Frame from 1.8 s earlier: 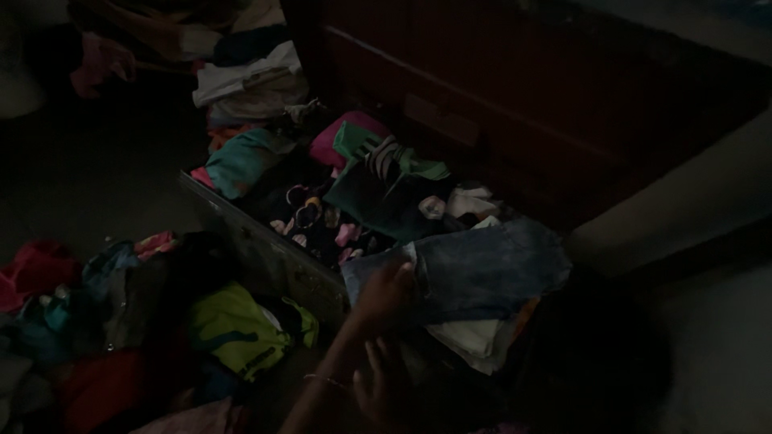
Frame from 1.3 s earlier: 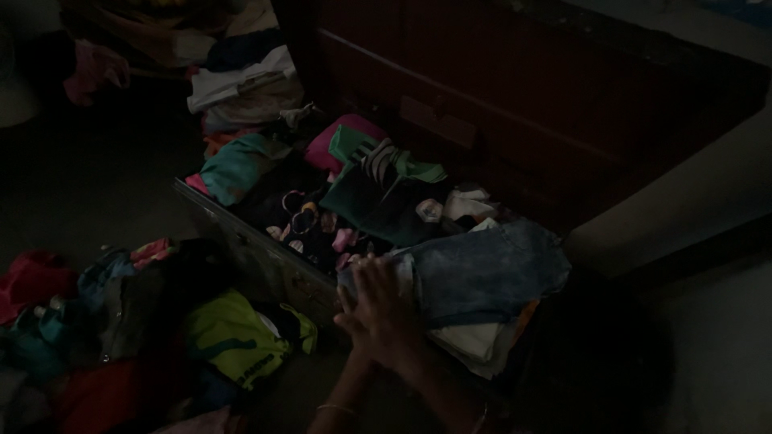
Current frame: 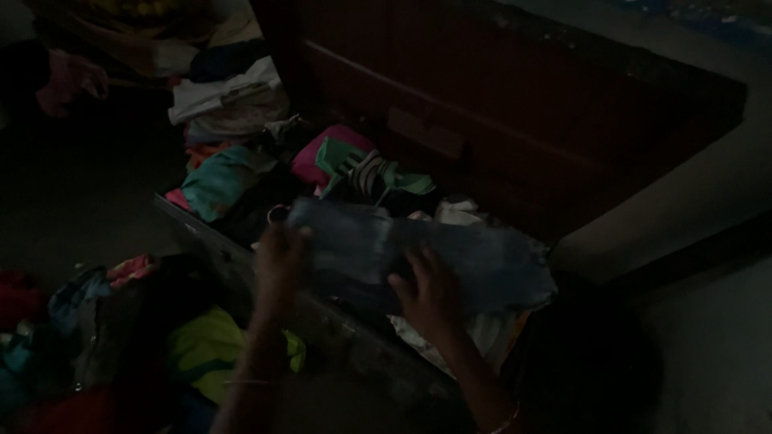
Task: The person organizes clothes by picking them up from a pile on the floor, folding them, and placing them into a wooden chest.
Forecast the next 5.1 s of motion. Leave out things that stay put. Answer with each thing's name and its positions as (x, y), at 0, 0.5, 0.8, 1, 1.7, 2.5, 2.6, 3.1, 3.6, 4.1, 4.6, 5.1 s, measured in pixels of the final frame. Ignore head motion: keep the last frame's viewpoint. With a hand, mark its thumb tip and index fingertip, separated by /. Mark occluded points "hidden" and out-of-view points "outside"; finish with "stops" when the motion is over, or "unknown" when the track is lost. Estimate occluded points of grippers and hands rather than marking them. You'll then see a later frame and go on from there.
blue denim jeans: (419, 257) (395, 281) (394, 279) (394, 279) (400, 275) (416, 278) (419, 278) (416, 280) (419, 282) (417, 276) (408, 278) (414, 276)
left hand: (306, 229)/(294, 241) (278, 265)/(260, 263) (293, 264)/(252, 249) (293, 274)/(263, 255) (326, 269)/(322, 255) (385, 309)/(371, 278) (383, 313)/(372, 279) (346, 259)/(334, 254) (325, 256)/(315, 239) (368, 285)/(353, 246) (368, 285)/(351, 246) (300, 297)/(296, 309)
right hand: (391, 278)/(410, 250) (458, 285)/(489, 252) (463, 278)/(496, 243) (463, 279)/(499, 246) (463, 276)/(497, 246) (408, 261)/(415, 250) (376, 267)/(391, 252) (362, 282)/(376, 247) (368, 283)/(378, 252) (375, 290)/(389, 255) (499, 278)/(530, 265) (365, 323)/(377, 271)

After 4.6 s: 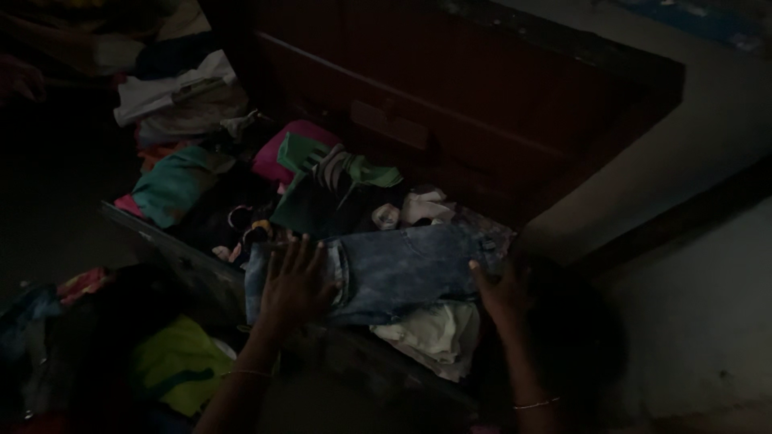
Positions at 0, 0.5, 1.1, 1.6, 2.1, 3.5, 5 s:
blue denim jeans: (380, 272) (386, 270) (443, 233) (450, 254) (449, 254) (221, 199) (244, 193)
neon green and navy polo shirt: (187, 365) (187, 365) (187, 365) (187, 365) (187, 365) (187, 365) (211, 361)
left hand: (339, 282)/(319, 243) (270, 299)/(268, 311) (439, 264)/(430, 233) (450, 319)/(442, 271) (446, 340)/(434, 276) (267, 246)/(236, 222) (225, 405)/(202, 398)
right hand: (470, 266)/(500, 251) (337, 321)/(346, 268) (429, 263)/(418, 252) (499, 272)/(514, 265) (484, 249)/(487, 241) (228, 193)/(237, 160) (245, 393)/(254, 387)

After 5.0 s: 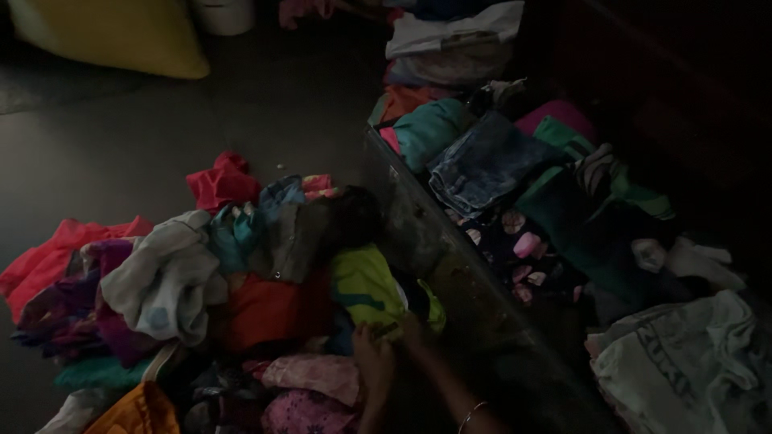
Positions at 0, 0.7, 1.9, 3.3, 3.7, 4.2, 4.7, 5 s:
neon green and navy polo shirt: (381, 293) (411, 324) (652, 308) (606, 299) (601, 295) (584, 305) (585, 307) (593, 311)
left hand: (383, 336)/(368, 320) (423, 337)/(391, 321) (570, 177)/(550, 139) (606, 310)/(603, 308) (608, 307)/(604, 308) (598, 283)/(590, 294) (579, 290)/(591, 301) (606, 340)/(630, 333)
right hand: (392, 333)/(399, 332) (435, 309)/(434, 307) outside (624, 338)/(681, 322) (635, 362)/(656, 357) (686, 363)/(677, 350) (651, 403)/(656, 372) (640, 387)/(663, 373)

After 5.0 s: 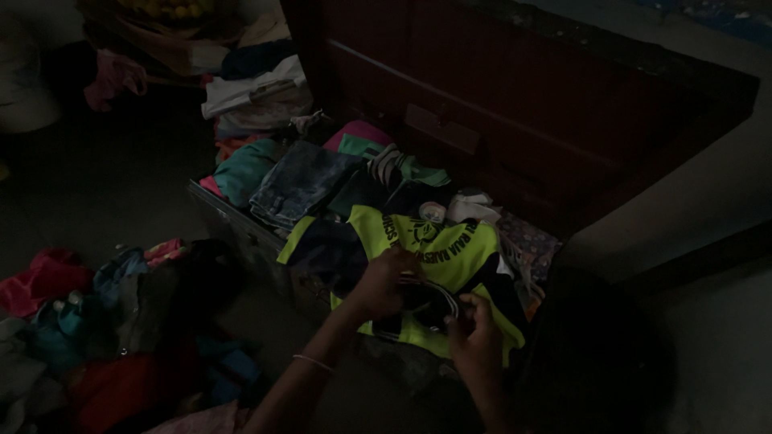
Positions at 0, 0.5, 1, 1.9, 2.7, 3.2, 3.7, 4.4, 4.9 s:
neon green and navy polo shirt: (413, 272) (412, 271) (409, 272) (408, 272) (407, 278) (405, 281) (406, 279) (406, 283) (405, 288)
left hand: (409, 290)/(420, 278) (441, 305)/(436, 294) (426, 276)/(428, 269) (363, 334)/(359, 321) (361, 327)/(361, 323) (348, 323)/(364, 329) (361, 329)/(361, 334) (354, 328)/(358, 318) (341, 329)/(349, 331)
right hand: (448, 317)/(461, 299) (431, 319)/(461, 289) (438, 325)/(470, 285) (387, 303)/(383, 286) (408, 261)/(404, 267) (410, 259)/(403, 263) (411, 265)/(404, 268) (415, 258)/(408, 260) (424, 255)/(417, 259)

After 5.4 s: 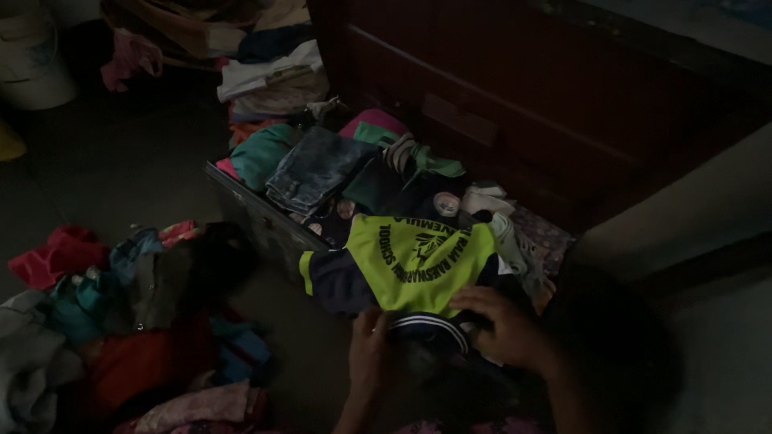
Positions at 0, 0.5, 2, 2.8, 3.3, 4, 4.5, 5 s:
neon green and navy polo shirt: (416, 277) (417, 277) (428, 223) (408, 235) (429, 257) (420, 253) (421, 251) (428, 249)
left hand: (388, 333)/(390, 309) (346, 298)/(342, 282) (316, 148)/(320, 139) (324, 331)/(320, 323) (288, 368)/(297, 339) (305, 295)/(311, 289) (336, 277)/(330, 264) (356, 216)/(347, 206)
right hand: (479, 327)/(458, 305) (496, 278)/(485, 261) (338, 312)/(331, 284) (526, 295)/(522, 276) (586, 291)/(578, 286) (544, 247)/(553, 235) (540, 251)/(544, 245) (523, 213)/(524, 212)

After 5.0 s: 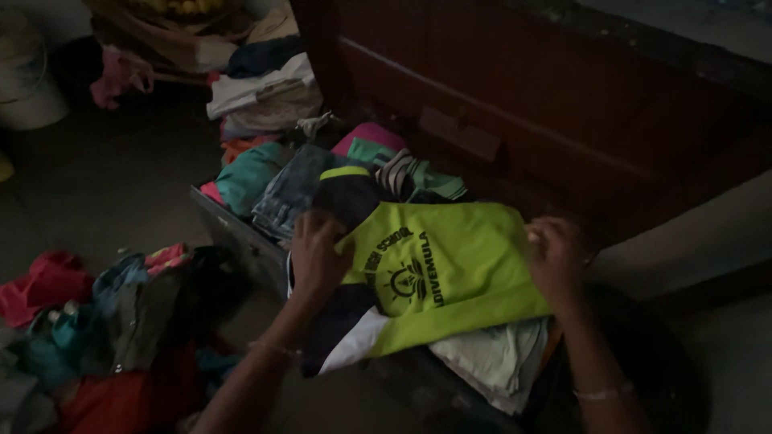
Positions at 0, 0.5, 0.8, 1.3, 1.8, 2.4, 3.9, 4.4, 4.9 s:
neon green and navy polo shirt: (428, 275) (416, 281) (419, 285) (416, 287) (427, 292) (420, 297) (448, 269) (462, 268) (399, 259)
left hand: (348, 240)/(339, 230) (336, 187)/(307, 180) (342, 199)/(321, 196) (313, 252)/(306, 233) (303, 288)/(252, 277) (302, 281)/(304, 275) (408, 257)/(392, 217) (504, 326)/(481, 259) (509, 321)/(482, 272)
right hand: (532, 233)/(532, 231) (481, 222)/(472, 208) (493, 219)/(492, 208) (522, 238)/(519, 229) (547, 231)/(545, 241) (528, 243)/(540, 238) (581, 276)/(581, 281) (596, 268)/(586, 266) (430, 223)/(423, 202)

